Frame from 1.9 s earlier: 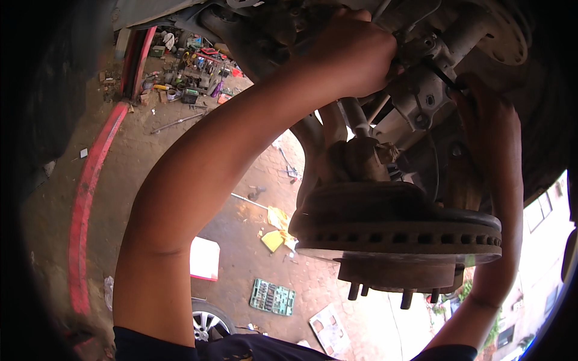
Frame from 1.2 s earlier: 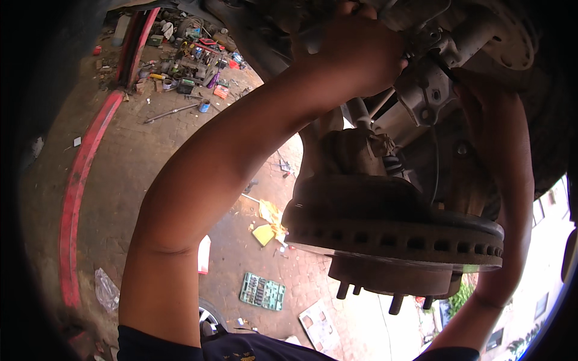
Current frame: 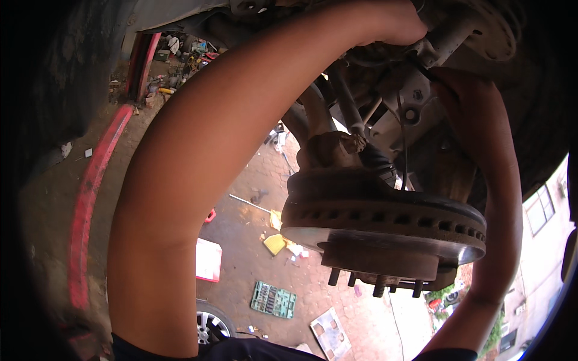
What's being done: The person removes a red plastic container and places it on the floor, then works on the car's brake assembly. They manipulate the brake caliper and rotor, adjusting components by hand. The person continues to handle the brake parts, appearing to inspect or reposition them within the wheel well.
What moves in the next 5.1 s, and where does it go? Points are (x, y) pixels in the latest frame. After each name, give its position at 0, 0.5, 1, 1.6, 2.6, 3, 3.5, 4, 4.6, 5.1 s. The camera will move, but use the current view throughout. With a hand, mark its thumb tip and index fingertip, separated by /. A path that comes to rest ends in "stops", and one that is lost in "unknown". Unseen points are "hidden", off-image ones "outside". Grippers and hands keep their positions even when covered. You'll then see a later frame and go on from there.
black rubber brake hose: (424, 71) (424, 70) (420, 72) (422, 70) (440, 81) (426, 71) (418, 70) (422, 78) (419, 80) (415, 75)
thin sensor wire with metal bracket: (399, 99) (391, 73) (374, 91) (380, 68) (379, 44) stops
left hand: (418, 31)/(405, 30) (393, 30)/(390, 23) (391, 15)/(410, 5) (395, 36)/(385, 23) (367, 64)/(413, 32) (331, 66)/(340, 56) (352, 47)/(340, 24) (363, 71)/(361, 78) (373, 62)/(365, 77) (372, 66)/(360, 81)
right hand: (439, 83)/(434, 75) (441, 85)/(435, 76) (434, 87)/(432, 78) (454, 105)/(448, 103) (453, 117)/(447, 107) (441, 90)/(439, 85) (433, 86)/(430, 77) (436, 92)/(432, 80) (438, 96)/(430, 80) (431, 92)/(429, 83)

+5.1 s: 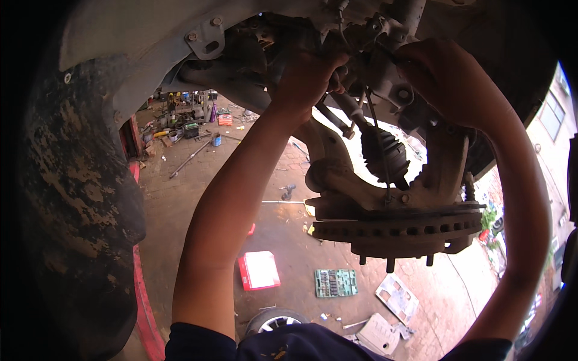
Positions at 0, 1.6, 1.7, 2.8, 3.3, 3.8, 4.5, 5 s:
brake rotor and caliper assembly: (397, 226) (409, 214) (407, 215) (422, 176) (431, 181) (424, 176) (411, 174) (406, 169)
black rubber brake hose: (388, 54) (423, 78) stops
left hand: (346, 57)/(341, 74) (383, 237)/(375, 172) (383, 237)/(374, 172) (460, 151)/(433, 126) (465, 157)/(438, 133) (457, 132)/(430, 111) (333, 56)/(326, 63) (337, 56)/(331, 60)
right hand: (408, 69)/(404, 57) (486, 172)/(467, 156) (486, 193)/(469, 167) (470, 165)/(460, 154) (483, 107)/(468, 118) (479, 94)/(465, 118) (475, 97)/(462, 119) (478, 96)/(469, 121)

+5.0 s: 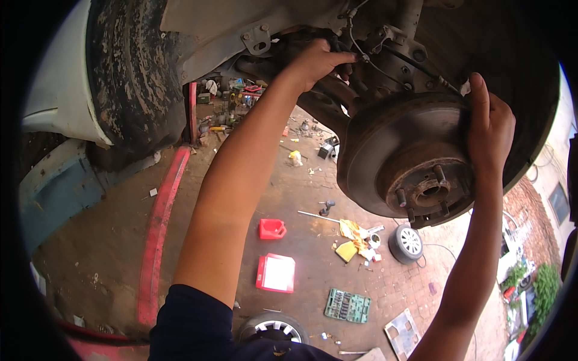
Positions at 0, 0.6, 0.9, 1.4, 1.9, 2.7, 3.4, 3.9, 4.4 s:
brake rotor and caliper assembly: (412, 158) (420, 167) (417, 164) (418, 165) (417, 168) (412, 160) (412, 153) (414, 150) (415, 155)
black rubber brake hose: (415, 65) (411, 61) (408, 58) (411, 61) (406, 59) (409, 55) (415, 61) stops
thin sensor wire with metal bracket: (354, 43) (354, 43) (355, 45) (376, 60) stops
left hand: (356, 58)/(353, 62) (354, 31)/(362, 36) (362, 32)/(373, 36) (359, 56)/(353, 54) (368, 71)/(360, 65) (386, 30)/(374, 10) (383, 24)/(364, 16) (382, 24)/(363, 24) (374, 20)/(360, 29)
right hand: (469, 76)/(476, 113) (492, 91)/(491, 130) (493, 94)/(489, 132) (495, 96)/(492, 135) (498, 100)/(488, 130) (487, 99)/(483, 133) (468, 96)/(473, 120) (468, 94)/(472, 121) (461, 88)/(467, 108)

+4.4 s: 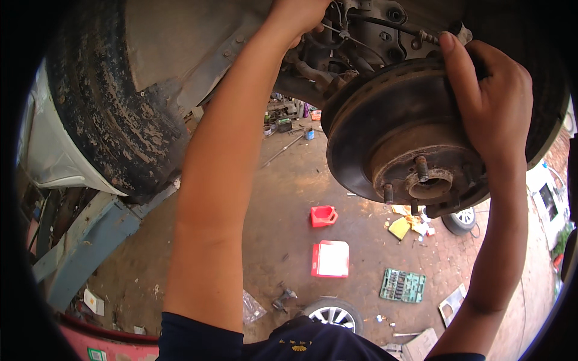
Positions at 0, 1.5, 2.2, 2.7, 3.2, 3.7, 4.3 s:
brake rotor and caliper assembly: (408, 137) (411, 144) (411, 143) (409, 144) (409, 146) (410, 148) (405, 149)
black rubber brake hose: (388, 23) (375, 26) (377, 27) (377, 26) (373, 26) stops
left hand: outside/(328, 7) (321, 5)/(320, 14) (330, 12)/(308, 1) (330, 15)/(311, 10) (324, 11)/(316, 11) (322, 12)/(312, 19) (330, 24)/(318, 5)
right hand: (442, 40)/(464, 64) (426, 47)/(459, 76) (426, 49)/(460, 77) (422, 48)/(457, 74) (422, 49)/(457, 79) (420, 48)/(458, 78) (414, 52)/(450, 79)

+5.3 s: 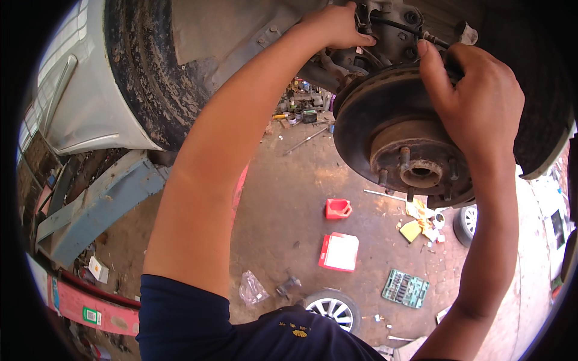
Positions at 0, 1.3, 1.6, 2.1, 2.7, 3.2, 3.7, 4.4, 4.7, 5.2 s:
brake rotor and caliper assembly: (405, 135) (407, 137) (405, 135) (407, 135) (405, 148) (401, 169) (400, 155) (378, 169) (376, 165) (377, 175)
black rubber brake hose: (399, 26) (397, 37) (403, 45) (410, 27) outside (444, 8) stops
left hand: (372, 43)/(350, 12) (350, 59)/(339, 46) (349, 66)/(337, 58) (353, 39)/(344, 27) (404, 1)/outside (372, 37)/(351, 9) (356, 95)/(349, 105) (300, 128)/(312, 125) (299, 122)/(310, 122) (301, 134)/(314, 127)
right hand: (422, 48)/(455, 66) (424, 52)/(457, 76) (432, 54)/(461, 76) (433, 56)/(461, 82) (411, 75)/(440, 97) (379, 85)/(405, 96) (459, 71)/(472, 72) (501, 67)/(473, 81) (466, 144)/(442, 139) (466, 171)/(451, 149)

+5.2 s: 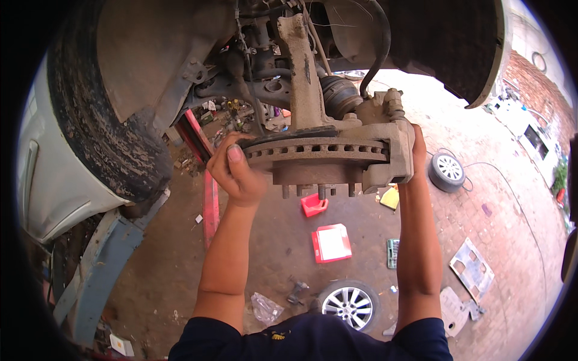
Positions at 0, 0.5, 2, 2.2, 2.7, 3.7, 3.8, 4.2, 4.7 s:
brake rotor and caliper assembly: (318, 159) (317, 157) (199, 117) (186, 122) (109, 197) (355, 230) (346, 257) (363, 237) (358, 231)
left hand: (233, 149)/(246, 139) (244, 142)/(256, 140) (125, 130)/(127, 122) (137, 128)/(135, 107) (102, 189)/(97, 167) (367, 121)/(341, 162) (358, 133)/(343, 265) (396, 135)/(401, 188) (385, 135)/(380, 172)
right hand: (407, 123)/(385, 109) (414, 98)/(400, 78) (403, 261)/(399, 266) (396, 234)/(393, 237) (345, 184)/(343, 186) (343, 220)/(326, 224) (342, 217)/(325, 222) (345, 208)/(329, 213) (340, 189)/(324, 198)

